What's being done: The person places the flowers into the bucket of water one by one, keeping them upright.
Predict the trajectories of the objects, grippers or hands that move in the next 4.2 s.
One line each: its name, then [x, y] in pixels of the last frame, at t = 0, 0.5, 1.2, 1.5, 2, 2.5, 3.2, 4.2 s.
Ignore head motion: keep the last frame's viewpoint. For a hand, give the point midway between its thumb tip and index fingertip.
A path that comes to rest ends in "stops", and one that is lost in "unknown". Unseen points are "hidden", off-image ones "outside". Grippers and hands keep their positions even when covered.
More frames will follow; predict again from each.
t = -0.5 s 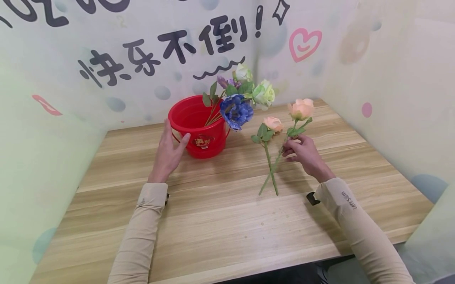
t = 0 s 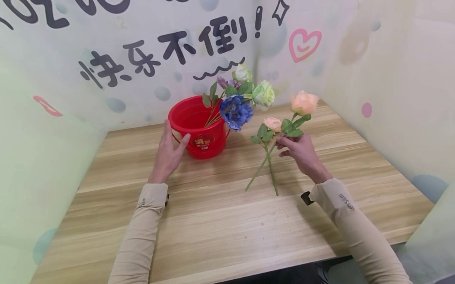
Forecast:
peach rose with leafy stem: [283, 134] [278, 125] [269, 119] [267, 117] [264, 116] [261, 116] [252, 116] [243, 115]
right hand: [277, 139] [269, 130] [260, 119] [258, 117] [255, 113] [251, 113] [241, 114] [231, 112]

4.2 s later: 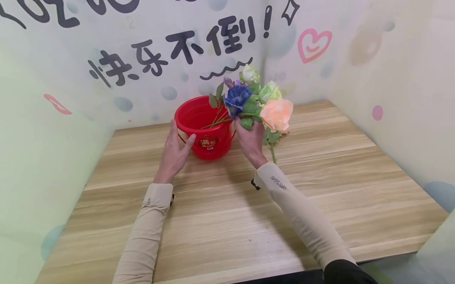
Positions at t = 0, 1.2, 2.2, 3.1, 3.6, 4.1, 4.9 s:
peach rose with leafy stem: [250, 116] [241, 119] [244, 122] [238, 118] [236, 117] [233, 117] [233, 114]
right hand: [238, 113] [229, 116] [231, 123] [227, 114] unknown

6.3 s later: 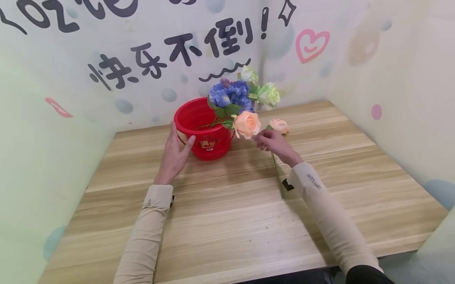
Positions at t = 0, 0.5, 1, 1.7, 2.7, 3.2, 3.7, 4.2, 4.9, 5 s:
right hand: [254, 139] [270, 140] [274, 145] [274, 146] [272, 148] [270, 150] [271, 150] [272, 148] stops

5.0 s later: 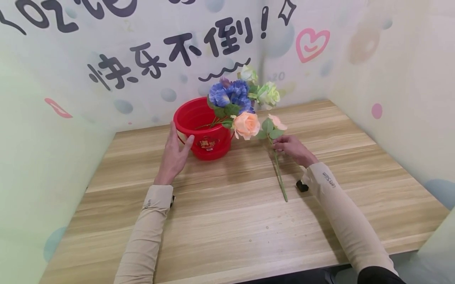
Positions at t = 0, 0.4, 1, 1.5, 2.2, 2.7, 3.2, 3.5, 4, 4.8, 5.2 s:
peach rose with leafy stem: [274, 148] [276, 145] [277, 140] [278, 137] [280, 133] [282, 129] [289, 125] [293, 122] [294, 119] [277, 122] [266, 124]
right hand: [272, 146] [274, 143] [274, 139] [276, 136] [279, 131] [281, 126] [289, 121] [292, 118] [293, 114] [276, 118] [265, 120]

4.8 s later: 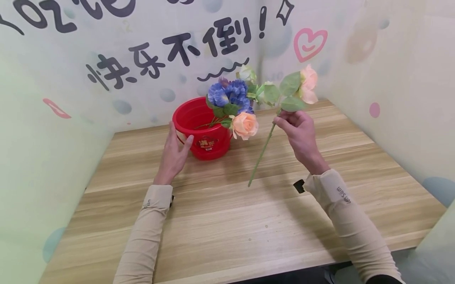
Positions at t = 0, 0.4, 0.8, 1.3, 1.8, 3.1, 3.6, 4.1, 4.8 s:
peach rose with leafy stem: [276, 121] [265, 123] [252, 125] [237, 127] [238, 121] [245, 108] [246, 106] [246, 109] [241, 111]
right hand: [275, 117] [264, 119] [250, 121] [237, 124] [239, 119] [246, 106] [247, 104] [240, 108] [236, 109]

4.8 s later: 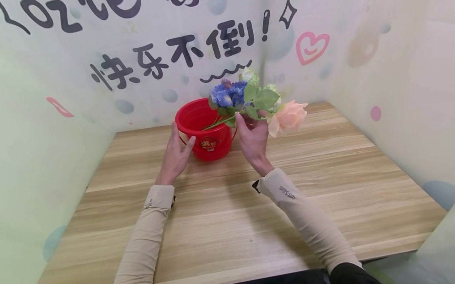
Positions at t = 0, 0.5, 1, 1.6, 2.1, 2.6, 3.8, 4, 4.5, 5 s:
peach rose with leafy stem: [244, 113] [242, 112] [237, 114] [233, 114] [232, 114] [231, 116] stops
right hand: [239, 111] [237, 111] [231, 117] [227, 116] [226, 118] [224, 121] [229, 118] [229, 117] [226, 116] [227, 120]

